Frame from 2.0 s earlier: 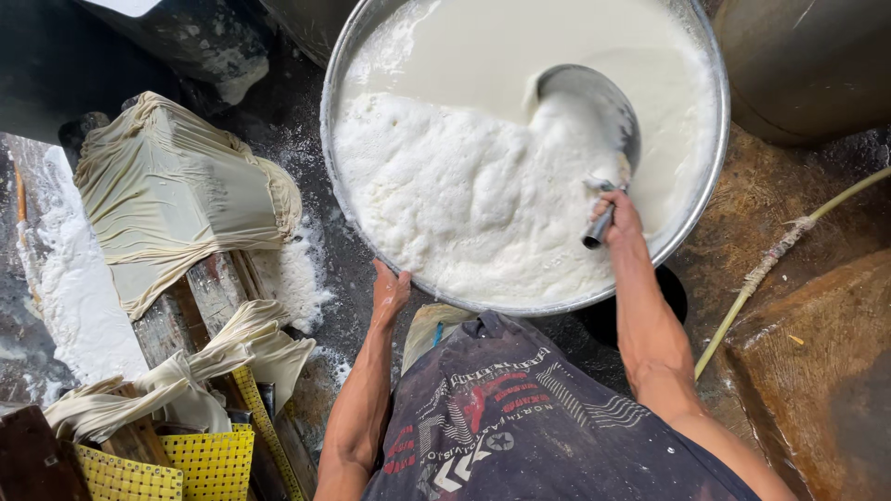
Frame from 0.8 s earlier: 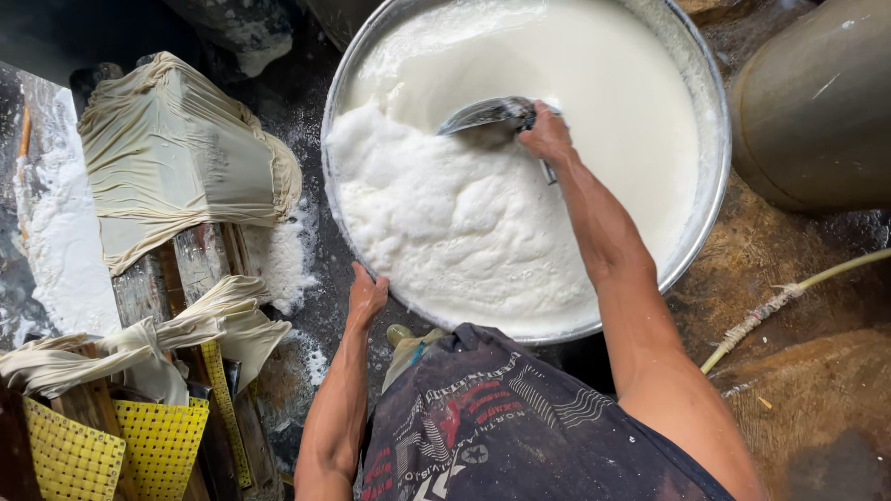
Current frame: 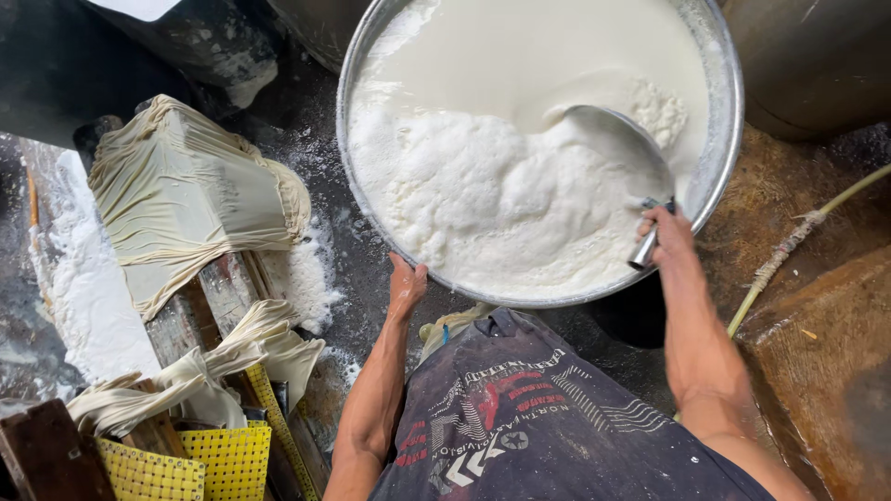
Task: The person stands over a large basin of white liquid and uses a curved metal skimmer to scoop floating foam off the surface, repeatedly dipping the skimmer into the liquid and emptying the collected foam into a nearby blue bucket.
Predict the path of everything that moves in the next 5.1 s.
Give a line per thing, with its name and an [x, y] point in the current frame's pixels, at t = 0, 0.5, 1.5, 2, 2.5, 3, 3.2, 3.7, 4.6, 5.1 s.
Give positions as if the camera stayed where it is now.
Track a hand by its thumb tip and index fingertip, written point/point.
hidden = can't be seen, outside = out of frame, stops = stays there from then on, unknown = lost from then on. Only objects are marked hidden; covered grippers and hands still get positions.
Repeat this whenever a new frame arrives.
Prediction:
round metal skimmer with tube handle: [626, 156] [547, 54] [527, 89] [641, 135] [589, 98] [467, 7] [444, 58] [532, 109] [561, 245] [642, 491]
left hand: [422, 265]/[387, 251] [417, 263]/[380, 251] [418, 258]/[382, 250] [422, 262]/[387, 250] [417, 269]/[390, 255] [413, 272]/[375, 262] [411, 277]/[375, 268] [418, 267]/[399, 253] [435, 272]/[434, 271] [511, 407]/[533, 383]
right hand: [643, 209]/[655, 193] [551, 105]/[556, 112] [548, 104]/[562, 67] [660, 189]/[673, 164] [588, 158]/[594, 166] [494, 59]/[498, 39] [481, 73]/[481, 51] [554, 123]/[566, 102] [575, 288]/[608, 258] outside

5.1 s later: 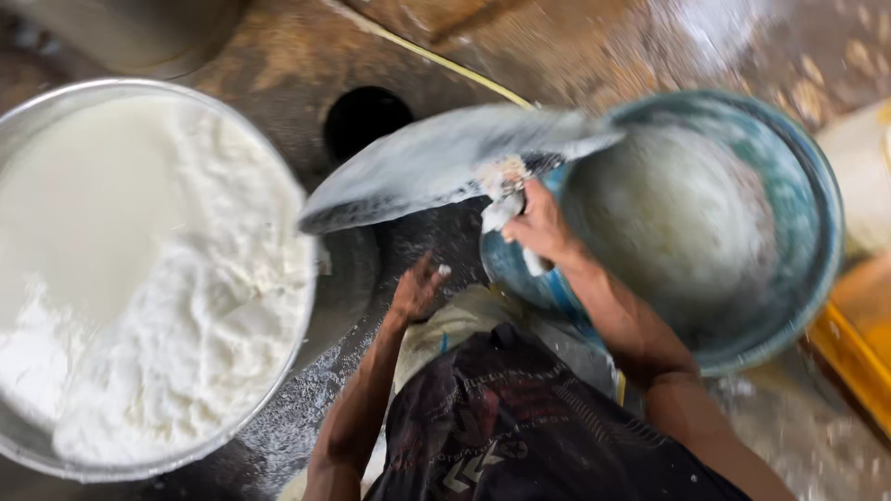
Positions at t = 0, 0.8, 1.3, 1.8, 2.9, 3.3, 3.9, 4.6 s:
round metal skimmer with tube handle: [466, 160] [669, 232] [639, 209] [636, 180] [320, 101] [700, 124] [646, 241] [649, 150]
left hand: [444, 273]/[427, 250] [534, 274]/[518, 242] [532, 259]/[508, 242] [387, 254]/[386, 244] [254, 265]/[256, 259] [486, 209]/[483, 197] [535, 239]/[517, 223] [350, 311]/[357, 308]
right hand: [507, 222]/[506, 193] [636, 272]/[639, 275] [629, 275]/[642, 288] [674, 257]/[674, 269] [388, 185]/[384, 173] [653, 191]/[657, 194] [624, 270]/[621, 279] [662, 226]/[667, 240]

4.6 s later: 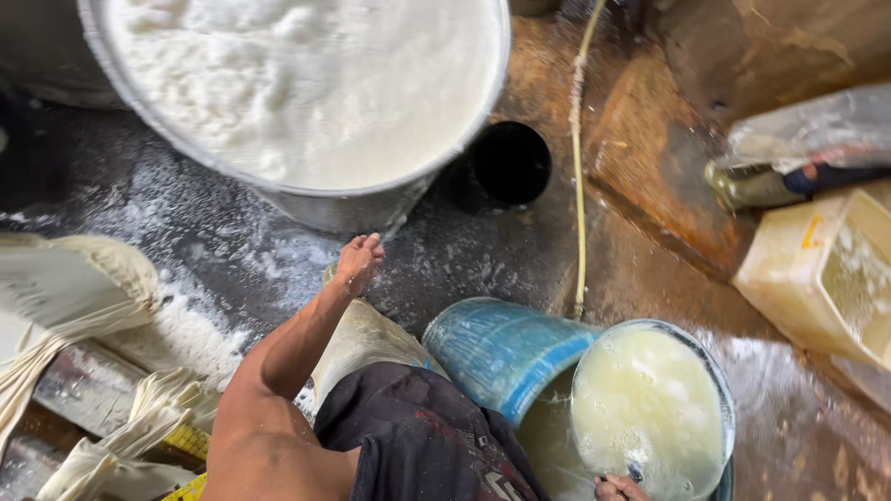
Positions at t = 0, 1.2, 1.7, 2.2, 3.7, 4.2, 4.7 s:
round metal skimmer with tube handle: [650, 411] outside outside outside outside outside [301, 24]
left hand: [382, 229]/[383, 233] [279, 193]/[291, 206] [266, 204]/[278, 214] [264, 212]/[270, 225] [278, 155]/[285, 158] [299, 151]/[289, 172] [315, 159]/[306, 177]
right hand: [596, 459]/[589, 470] [509, 80]/[529, 59] outside outside [392, 15]/[397, 20] outside [343, 39]/outside

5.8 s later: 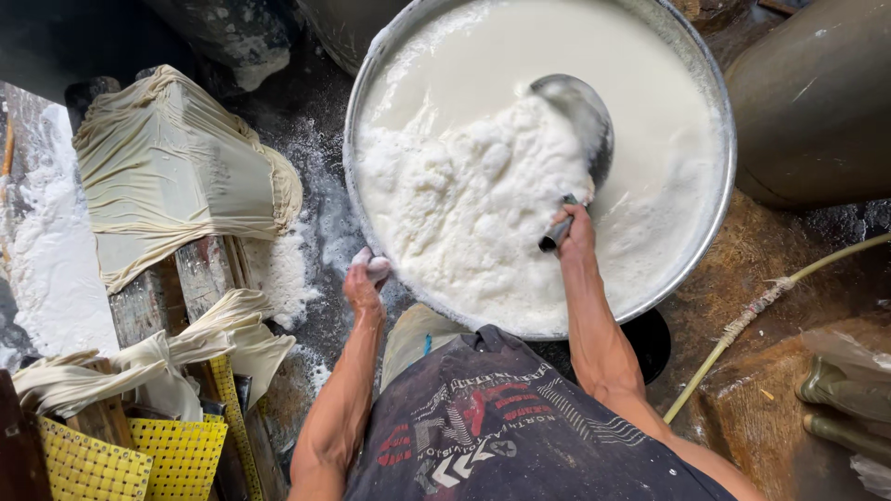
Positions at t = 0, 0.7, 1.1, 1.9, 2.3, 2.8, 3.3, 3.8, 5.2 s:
round metal skimmer with tube handle: [574, 136] [445, 91] [520, 148] [603, 228] [564, 125] [482, 49] [508, 133] [614, 200] [465, 73]
left hand: [366, 250]/[372, 244] [392, 253]/[362, 255] [390, 252]/[385, 242] [404, 253]/[405, 256] [393, 258]/[397, 253] [385, 260]/[388, 263] [392, 257]/[389, 262] [399, 257]/[398, 266] [384, 270]/[386, 277]
right hand: [565, 190]/[564, 197] [471, 119]/[499, 86] [533, 178]/[568, 138] [591, 288]/[607, 277] [558, 178]/[574, 167] [499, 92]/[530, 54] [519, 154]/[548, 112] [625, 259]/[670, 224] [490, 104]/[513, 54]

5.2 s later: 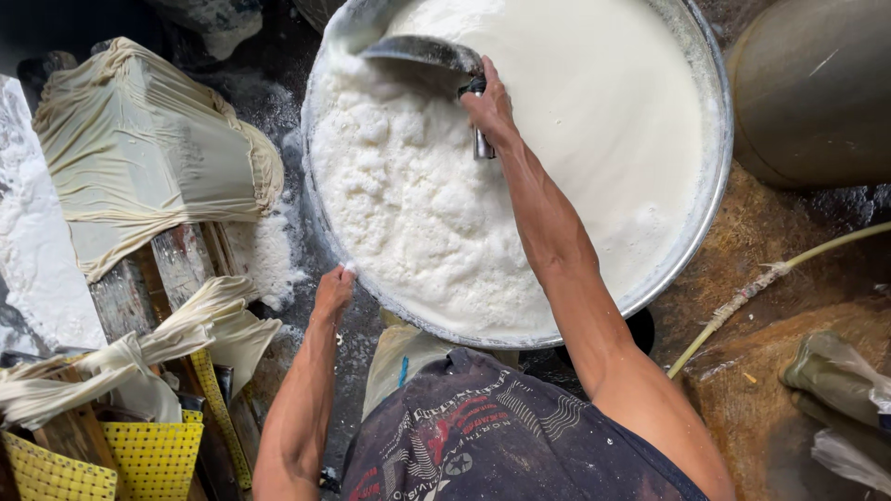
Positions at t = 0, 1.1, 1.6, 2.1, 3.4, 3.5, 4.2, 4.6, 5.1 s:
round metal skimmer with tube handle: [432, 56] [564, 225] [543, 319] outside outside outside [544, 355] [586, 263] outside
left hand: [357, 264]/[360, 270] [383, 249]/[379, 263] [410, 313]/[405, 321] outside [500, 418]/[507, 418] [501, 397]/[508, 397] [466, 229]/[477, 223] [463, 188]/[479, 192] [556, 437]/[559, 444]
right hand: [460, 91]/[486, 31] [547, 247]/[592, 210] [525, 419]/[567, 394] outside outside outside [489, 421]/[482, 436] [540, 335]/[528, 347] outside

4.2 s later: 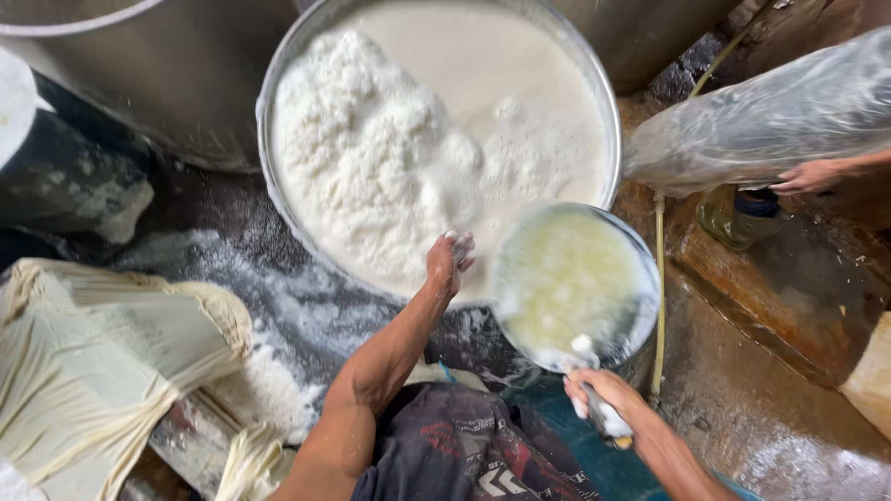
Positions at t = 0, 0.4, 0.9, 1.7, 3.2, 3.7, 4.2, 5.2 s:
round metal skimmer with tube handle: [575, 289] [558, 194] [801, 496] outside [536, 246] [542, 184] [508, 42] [410, 130]
left hand: [453, 226]/[457, 220] [431, 196]/[443, 194] [632, 340]/[637, 347] outside [348, 333]/[333, 322] [335, 355]/[319, 351] [394, 368]/[378, 370] [412, 305]/[399, 312]
right hand: [572, 374]/[576, 389] [562, 272]/[561, 287] [712, 482]/[710, 479] outside [533, 314]/[532, 326] [550, 243]/[546, 244] [534, 85]/[536, 86] [450, 140]/[438, 96]

